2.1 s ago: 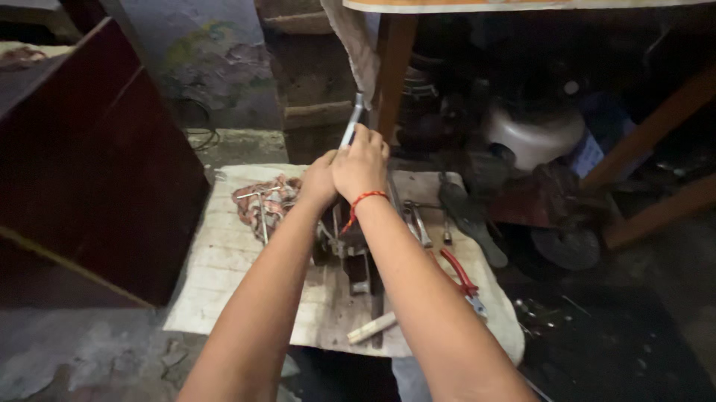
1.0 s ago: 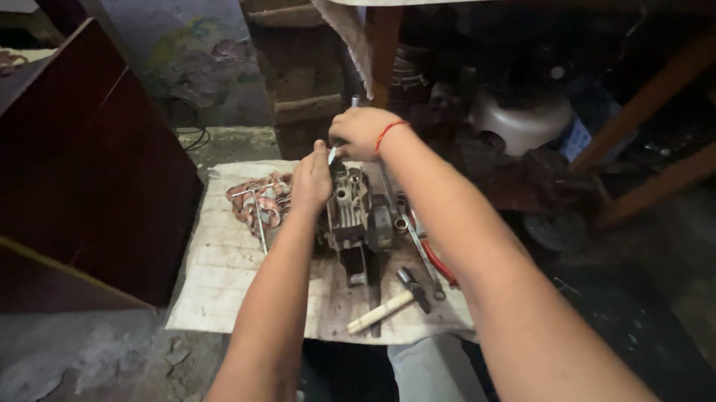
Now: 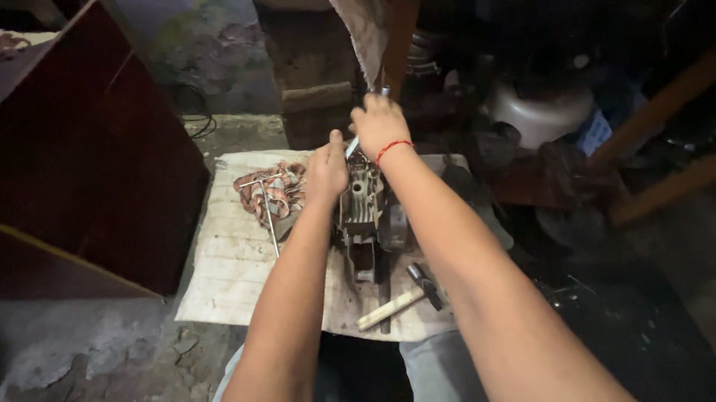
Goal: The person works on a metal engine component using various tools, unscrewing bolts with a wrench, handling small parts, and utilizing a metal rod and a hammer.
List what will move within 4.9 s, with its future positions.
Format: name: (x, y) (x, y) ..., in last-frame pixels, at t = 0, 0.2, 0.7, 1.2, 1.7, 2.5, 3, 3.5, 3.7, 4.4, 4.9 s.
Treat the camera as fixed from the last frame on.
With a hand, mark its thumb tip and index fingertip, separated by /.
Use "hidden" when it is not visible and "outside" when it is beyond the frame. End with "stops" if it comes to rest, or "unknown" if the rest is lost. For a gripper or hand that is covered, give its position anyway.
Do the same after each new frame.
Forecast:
silver ring wrench: (365, 127) (364, 129) (364, 123) (356, 127) (320, 126) (280, 182) (284, 196) (284, 196) (298, 155) (355, 113) (319, 117)
finned metal engine block: (362, 203) (363, 206) (362, 206) (358, 211) (361, 220) (353, 222) (354, 224) (352, 220) (355, 214) (355, 205) (357, 206)
left hand: (336, 133)/(345, 147) (339, 135)/(345, 152) (327, 134)/(349, 150) (334, 143)/(346, 155) (335, 150)/(316, 116) (313, 175)/(298, 188) (314, 186)/(304, 193) (305, 196)/(301, 194) (303, 164)/(307, 158) (349, 113)/(346, 103) (316, 108)/(316, 102)
right hand: (352, 126)/(359, 120) (366, 131)/(364, 125) (359, 124)/(357, 113) (351, 132)/(346, 121) (334, 145)/(333, 134) (339, 137)/(335, 139) (342, 134)/(339, 137) (353, 149)/(358, 161) (354, 142)/(357, 155) (356, 143)/(355, 146) (354, 144)/(352, 144)

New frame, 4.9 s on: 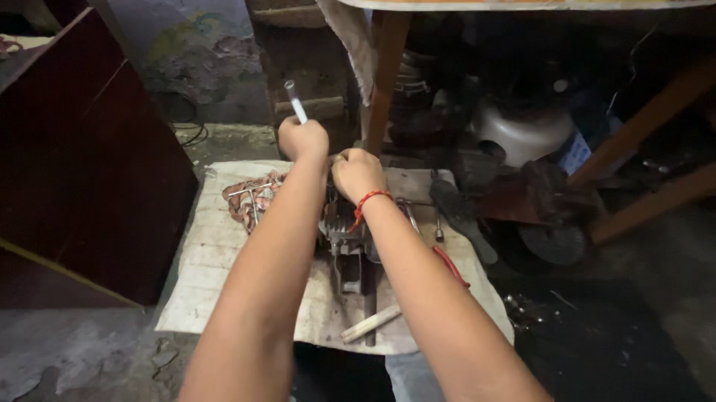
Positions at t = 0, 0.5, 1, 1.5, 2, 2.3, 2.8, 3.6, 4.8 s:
silver ring wrench: (308, 131) (305, 177) (315, 175) (306, 186) (306, 187) (267, 165) (267, 189) (264, 201) (301, 159)
finned metal engine block: (342, 218) (343, 221) (348, 228) (344, 232) (344, 229) (340, 229) (340, 231) (336, 229) (343, 229)
left hand: (305, 122)/(305, 116) (323, 159)/(310, 171) (324, 175)/(322, 170) (314, 183)/(312, 173) (325, 174)/(318, 176) (264, 143)/(273, 162) (230, 166)/(258, 180) (272, 185)/(266, 187) (305, 157)/(289, 150)
right hand: (341, 158)/(339, 157) (324, 176)/(325, 161) (317, 202)/(324, 167) (323, 229)/(314, 179) (313, 191)/(340, 152) (321, 170)/(335, 158) (321, 192)/(337, 159) (323, 201)/(337, 160) (322, 224)/(344, 154)

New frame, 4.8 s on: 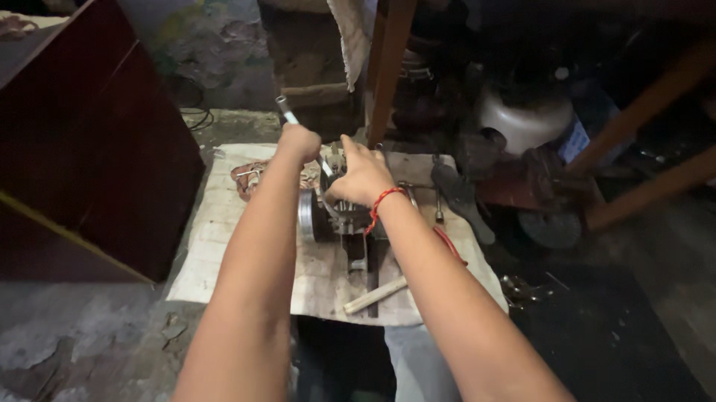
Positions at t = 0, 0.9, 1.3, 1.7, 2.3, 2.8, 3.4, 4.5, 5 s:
silver ring wrench: (307, 141) (328, 130) (331, 134) (327, 131) (332, 122) (333, 132) (276, 152) (263, 189) (269, 186)
left hand: (311, 138)/(295, 132) (328, 115)/(332, 126) (336, 120)/(327, 131) (328, 115)/(333, 130) (335, 106)/(338, 117) (336, 115)/(329, 126) (267, 136)/(255, 145) (249, 177)/(237, 183) (257, 175)/(246, 180)
right hand: (328, 201)/(349, 134) (335, 159)/(353, 139) (343, 134)/(343, 140) (326, 144)/(355, 137) (330, 135)/(350, 137) (335, 138)/(351, 137) (329, 143)/(347, 144) (327, 176)/(349, 140) (331, 174)/(348, 138)

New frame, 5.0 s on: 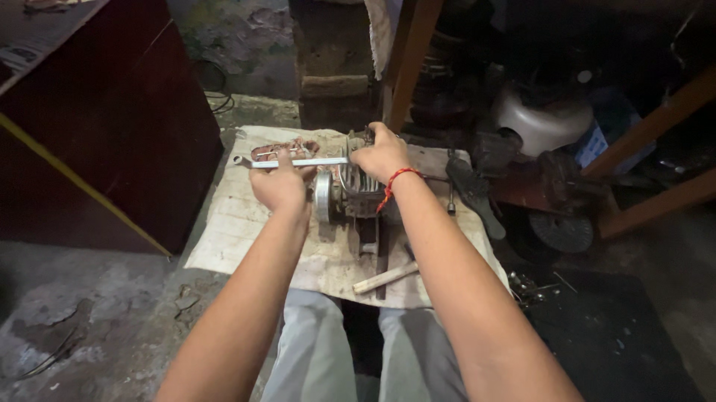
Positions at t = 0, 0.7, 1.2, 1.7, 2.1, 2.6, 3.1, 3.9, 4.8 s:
silver ring wrench: (294, 163) (303, 181) (306, 179) (298, 174) (297, 183) (296, 189) (298, 189) (300, 190) (294, 183)
left hand: (284, 151)/(273, 156) (341, 168)/(330, 167) (346, 163)/(331, 169) (348, 157)/(330, 164) (347, 159)/(328, 169) (341, 167)/(324, 186) (345, 169)/(336, 173) (342, 178)/(322, 169) (292, 161)/(273, 174)
right hand: (353, 156)/(372, 123) (350, 160)/(373, 127) (357, 155)/(372, 127) (353, 158)/(379, 130) (352, 150)/(376, 133) (352, 146)/(376, 131) (353, 145)/(375, 132) (354, 143)/(377, 133) (351, 158)/(377, 138)

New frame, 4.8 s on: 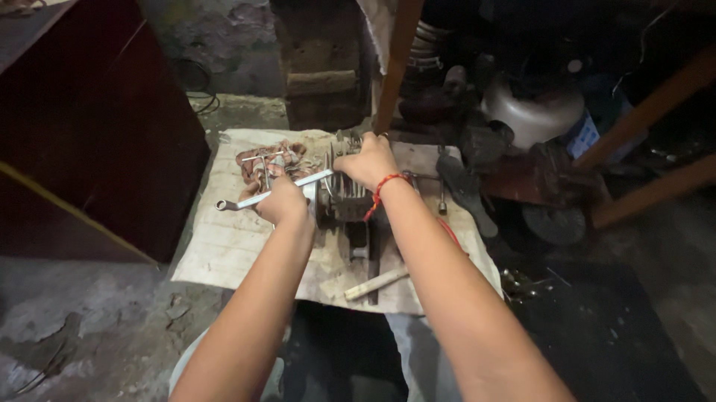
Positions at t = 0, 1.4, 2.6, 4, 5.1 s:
silver ring wrench: (280, 190) (341, 124) (346, 96) (278, 173) (280, 170)
left hand: (277, 168)/(258, 181) (354, 98)/(344, 107) (354, 78)/(352, 90) (271, 163)/(245, 164) (291, 160)/(264, 160)
right hand: (337, 164)/(364, 143) (344, 133)/(366, 139) (345, 138)/(354, 138) (337, 163)/(368, 137) (339, 164)/(365, 141)

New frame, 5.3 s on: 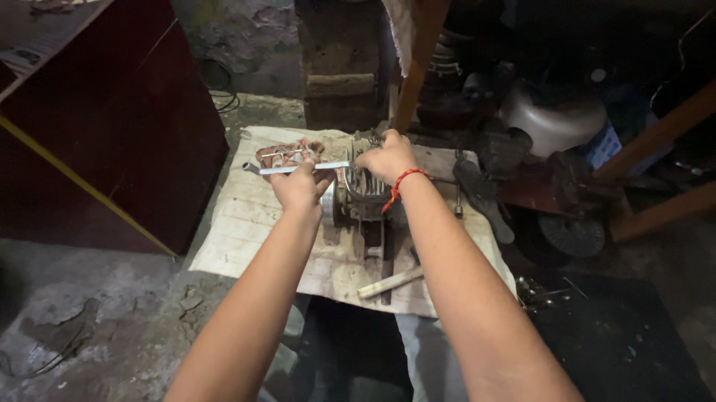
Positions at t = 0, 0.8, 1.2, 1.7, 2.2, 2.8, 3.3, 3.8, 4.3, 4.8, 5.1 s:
silver ring wrench: (302, 169) (302, 176) (301, 188) (307, 191) (306, 186) (346, 116) (347, 111) (303, 172) (301, 191) (308, 195) (312, 196)
left hand: (312, 158)/(296, 152) (311, 166)/(297, 162) (314, 175)/(298, 183) (335, 196)/(316, 181) (322, 181)/(321, 180) (359, 121)/(367, 107) (370, 117)/(357, 111) (331, 171)/(320, 157) (327, 180)/(316, 192) (331, 184)/(324, 192) (334, 182)/(328, 191)

